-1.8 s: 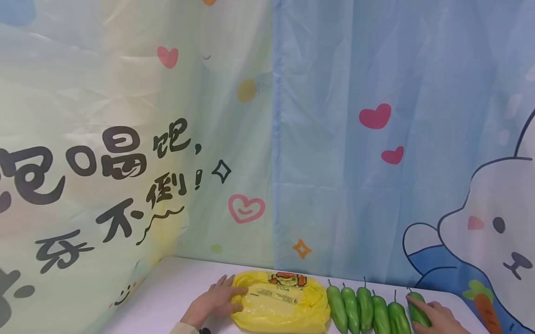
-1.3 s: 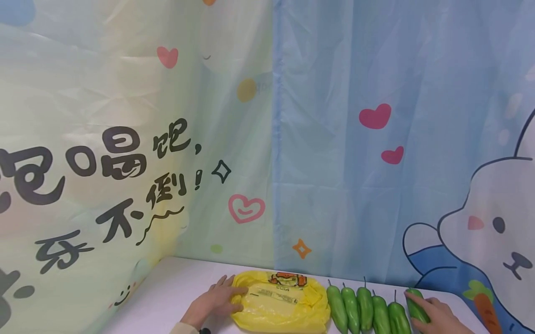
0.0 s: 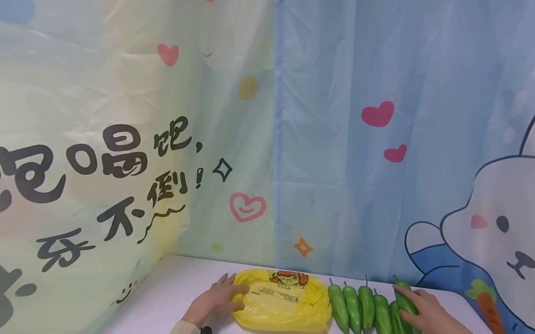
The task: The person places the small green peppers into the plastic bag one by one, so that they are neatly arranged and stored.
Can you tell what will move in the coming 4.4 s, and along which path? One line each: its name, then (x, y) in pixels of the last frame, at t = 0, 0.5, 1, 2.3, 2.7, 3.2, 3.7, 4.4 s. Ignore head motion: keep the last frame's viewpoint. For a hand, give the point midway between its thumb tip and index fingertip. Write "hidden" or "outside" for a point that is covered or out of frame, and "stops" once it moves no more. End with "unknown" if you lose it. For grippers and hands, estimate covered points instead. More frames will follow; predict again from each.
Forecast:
small green pepper: (405, 301) (398, 298) (389, 297) (369, 292) (360, 291) (350, 289) (342, 287) (327, 285)
right hand: (398, 298) (390, 296) (382, 293) (362, 287) (354, 288) (345, 284) (336, 282) (324, 281)

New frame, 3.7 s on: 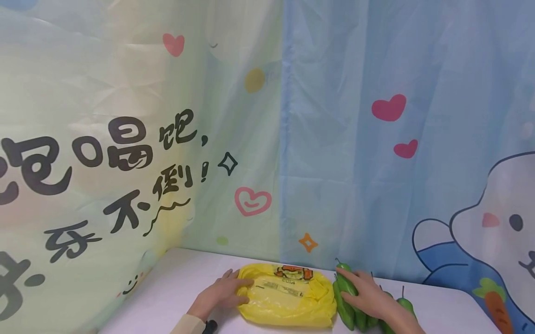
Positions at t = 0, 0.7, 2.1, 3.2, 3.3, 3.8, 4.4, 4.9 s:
small green pepper: (347, 284) (332, 281) (298, 283) (274, 284) (272, 283) (264, 283) stops
right hand: (341, 278) (329, 277) (295, 279) (273, 279) (271, 278) (264, 276) stops

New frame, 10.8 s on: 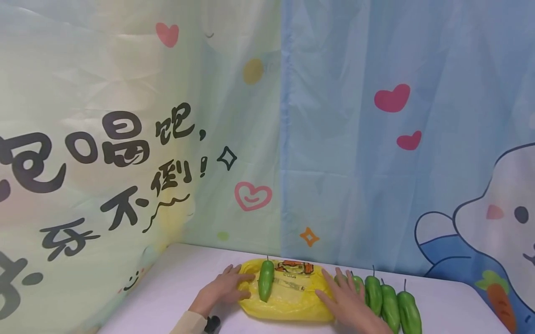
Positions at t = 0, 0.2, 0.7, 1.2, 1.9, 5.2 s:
right hand: (324, 277) (327, 276) (337, 278) (350, 280) (366, 286) (408, 302)

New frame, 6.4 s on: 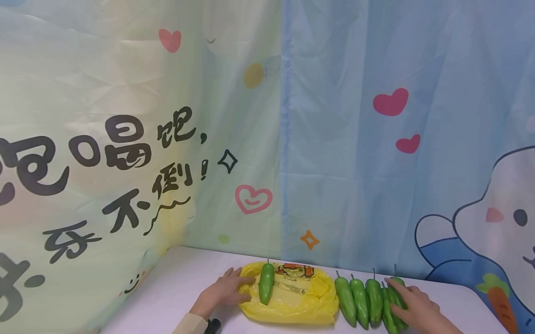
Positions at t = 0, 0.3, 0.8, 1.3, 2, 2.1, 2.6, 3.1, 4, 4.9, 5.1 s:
small green pepper: (398, 299) (393, 298) (385, 296) (380, 296) (372, 294) (370, 294) (361, 294) (352, 292) (337, 289) (320, 286) (316, 287)
right hand: (390, 292) (386, 290) (378, 288) (374, 288) (365, 286) (363, 286) (354, 285) (347, 284) (332, 281) (316, 276) (313, 276)

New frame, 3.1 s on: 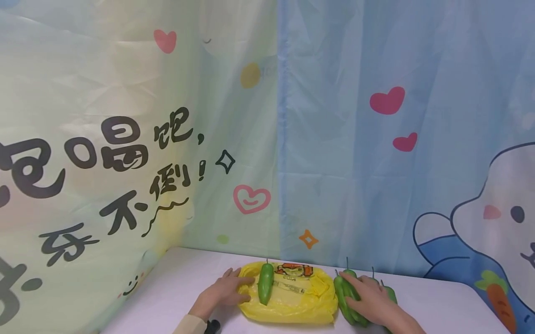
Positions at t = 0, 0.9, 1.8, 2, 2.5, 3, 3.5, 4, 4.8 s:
small green pepper: (351, 291) (336, 288) (319, 286) (315, 286) (306, 284) (299, 284) (290, 285) (283, 284) (280, 283)
right hand: (346, 283) (331, 280) (315, 276) (312, 275) (303, 273) (295, 272) (288, 275) (282, 273) (280, 272)

